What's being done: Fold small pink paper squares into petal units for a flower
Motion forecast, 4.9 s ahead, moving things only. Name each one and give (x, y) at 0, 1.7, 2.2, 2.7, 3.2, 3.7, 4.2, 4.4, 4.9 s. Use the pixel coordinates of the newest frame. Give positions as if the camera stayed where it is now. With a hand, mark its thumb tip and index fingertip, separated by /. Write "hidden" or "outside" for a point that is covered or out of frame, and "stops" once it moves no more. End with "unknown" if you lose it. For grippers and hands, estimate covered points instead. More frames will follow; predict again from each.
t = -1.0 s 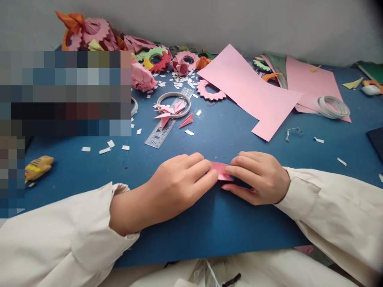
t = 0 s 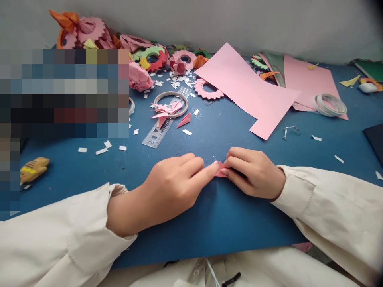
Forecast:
left hand: (206, 174)/(215, 168) (157, 162)/(156, 141) unknown
right hand: (225, 169)/(227, 173) (226, 183)/(221, 176) (226, 182)/(220, 175) (226, 183)/(220, 174) (226, 186)/(221, 176) (229, 196)/(244, 192) (226, 174)/(235, 179) (224, 173)/(233, 175) (225, 175)/(235, 183)

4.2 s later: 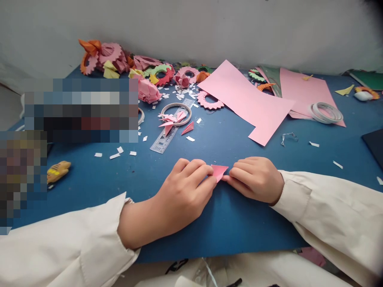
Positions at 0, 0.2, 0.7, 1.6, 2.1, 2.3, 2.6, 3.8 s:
small folded pink paper square: (218, 172) (220, 173) (223, 177) (221, 178) stops
left hand: (211, 182)/(213, 182) (216, 188)/(217, 185) (218, 194)/(221, 188) (210, 184)/(213, 180) (214, 189)/(222, 182) (215, 190)/(222, 183) (214, 190)/(226, 180) (213, 191)/(221, 184)
right hand: (226, 178)/(235, 183) (224, 176)/(233, 179) (225, 179)/(235, 186) (229, 176)/(239, 186) (227, 182)/(230, 175) (227, 182)/(230, 169) (228, 181)/(229, 172) (232, 190)/(228, 184)

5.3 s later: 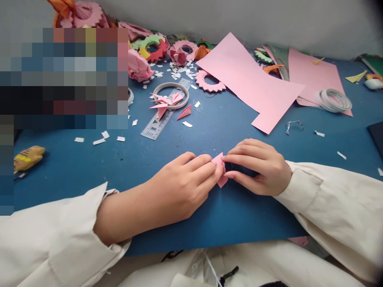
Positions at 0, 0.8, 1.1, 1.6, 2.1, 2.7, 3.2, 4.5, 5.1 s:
left hand: (211, 184)/(223, 171) (211, 186)/(220, 172) (210, 184)/(222, 173) (213, 186)/(222, 174) (213, 196)/(229, 177) (212, 192)/(227, 176) stops
right hand: (226, 175)/(224, 164) (226, 179)/(224, 164) (226, 180)/(224, 164) (226, 177)/(223, 162) (236, 174)/(229, 173) (233, 164)/(232, 170) (235, 164)/(224, 158) (235, 173)/(228, 169) (232, 173)/(222, 165)

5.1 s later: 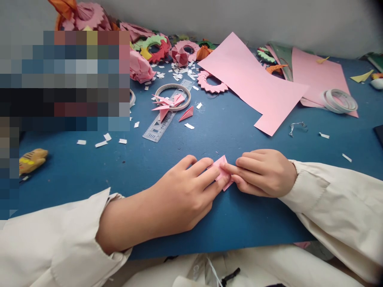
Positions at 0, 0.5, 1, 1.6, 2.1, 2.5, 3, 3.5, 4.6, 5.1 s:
small folded pink paper square: (224, 173) (224, 173) (224, 173) (224, 173) (224, 173) (224, 173) (224, 173) (226, 162) (222, 168) (223, 169)
left hand: (216, 194)/(229, 178) (216, 194)/(228, 178) (215, 194)/(229, 178) (215, 194)/(227, 180) (214, 194)/(228, 180) (216, 194)/(228, 179) (213, 185)/(216, 179) (219, 167)/(212, 166) (212, 168)/(211, 166) (215, 174)/(220, 165)
right hand: (234, 176)/(225, 168) (236, 173)/(226, 167) (237, 172)/(229, 169) (235, 170)/(227, 166) (235, 164)/(224, 157) (239, 175)/(230, 174) (230, 186)/(235, 175) (232, 170)/(240, 176) (231, 171)/(223, 164) (230, 170)/(220, 157)

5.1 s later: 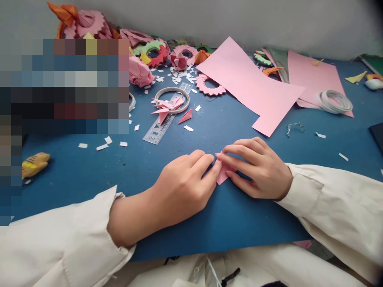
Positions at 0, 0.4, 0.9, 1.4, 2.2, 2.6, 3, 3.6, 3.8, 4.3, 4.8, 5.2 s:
left hand: (214, 175)/(219, 166) (215, 176)/(222, 167) (217, 180)/(224, 168) (215, 181)/(223, 169) (217, 193)/(224, 179) (214, 189)/(221, 177) (204, 174)/(219, 160) (204, 178)/(220, 164) (205, 184)/(216, 172) (209, 182)/(217, 176) (217, 173)/(212, 167) (211, 164)/(205, 172)

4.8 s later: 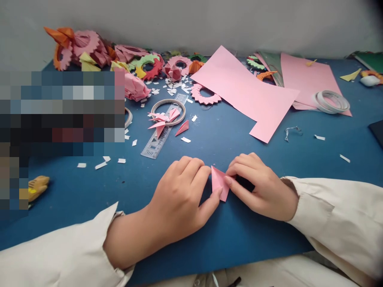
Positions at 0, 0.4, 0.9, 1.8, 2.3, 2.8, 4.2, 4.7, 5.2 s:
left hand: (216, 186)/(210, 179) (209, 177)/(204, 185) (215, 177)/(209, 192) (219, 183)/(213, 204) (207, 174)/(204, 188) (210, 180)/(212, 169) (208, 182)/(218, 164) (210, 182)/(215, 169) (205, 186)/(216, 176)
right hand: (229, 177)/(230, 184) (228, 174)/(228, 180) (228, 182)/(229, 190) (228, 179)/(232, 185) (226, 178)/(233, 187) (227, 173)/(231, 177) (228, 185)/(218, 183) (227, 192)/(223, 187) (230, 196)/(226, 193)

